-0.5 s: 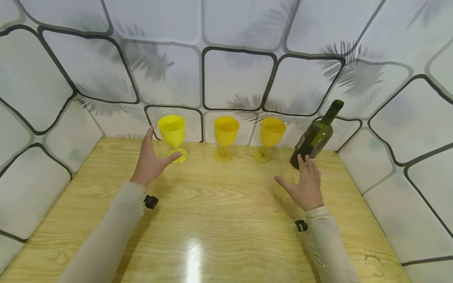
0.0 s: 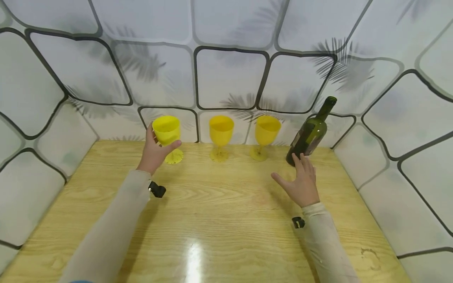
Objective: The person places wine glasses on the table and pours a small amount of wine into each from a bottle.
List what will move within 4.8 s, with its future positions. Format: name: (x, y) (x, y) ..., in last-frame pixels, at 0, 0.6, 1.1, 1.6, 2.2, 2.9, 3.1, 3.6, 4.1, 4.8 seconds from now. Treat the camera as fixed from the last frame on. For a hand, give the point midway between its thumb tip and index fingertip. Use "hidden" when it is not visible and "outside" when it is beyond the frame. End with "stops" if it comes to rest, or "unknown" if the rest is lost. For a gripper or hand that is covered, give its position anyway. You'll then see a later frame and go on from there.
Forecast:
yellow plastic wine goblet: (168, 137) (168, 137) (168, 137) (168, 137) (168, 137) (171, 139) (171, 138) (171, 139) (175, 147) (179, 155)
left hand: (166, 130) (163, 125) (167, 124) (168, 124) (167, 123) (174, 127) (174, 128) (175, 129) (179, 139) (183, 147)
right hand: (283, 164) (285, 163) (315, 146) (319, 131) (320, 120) (313, 119) (311, 120) (310, 121) (310, 123) (307, 127)

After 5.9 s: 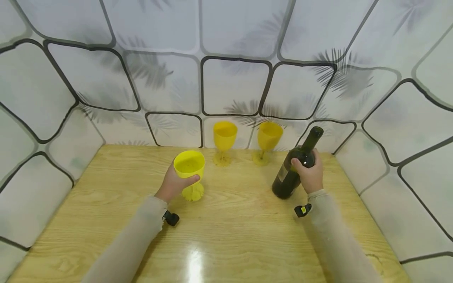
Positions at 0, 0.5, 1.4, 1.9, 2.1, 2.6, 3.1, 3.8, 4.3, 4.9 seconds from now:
yellow plastic wine goblet: (190, 174) (197, 181) stops
dark green wine bottle: (297, 166) (287, 175) (284, 173) (285, 173) (285, 173) (283, 171) (280, 168) (272, 163) (264, 162) (256, 164)
left hand: (195, 166) (202, 173) stops
right hand: (296, 152) (285, 161) (277, 168) (277, 170) (277, 168) (275, 171) (275, 164) (265, 163) (258, 165) (252, 168)

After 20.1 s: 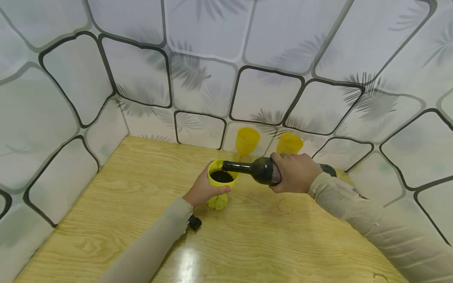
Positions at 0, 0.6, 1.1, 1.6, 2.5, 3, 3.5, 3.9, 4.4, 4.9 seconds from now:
dark green wine bottle: (277, 171) (277, 172) (277, 173) (276, 174) (271, 176) (267, 177) (264, 179) (261, 179) (263, 180) (280, 178)
right hand: (273, 177) (274, 178) (274, 178) (273, 179) (265, 180) (261, 180) (257, 181) (254, 179) (257, 179) (274, 176)

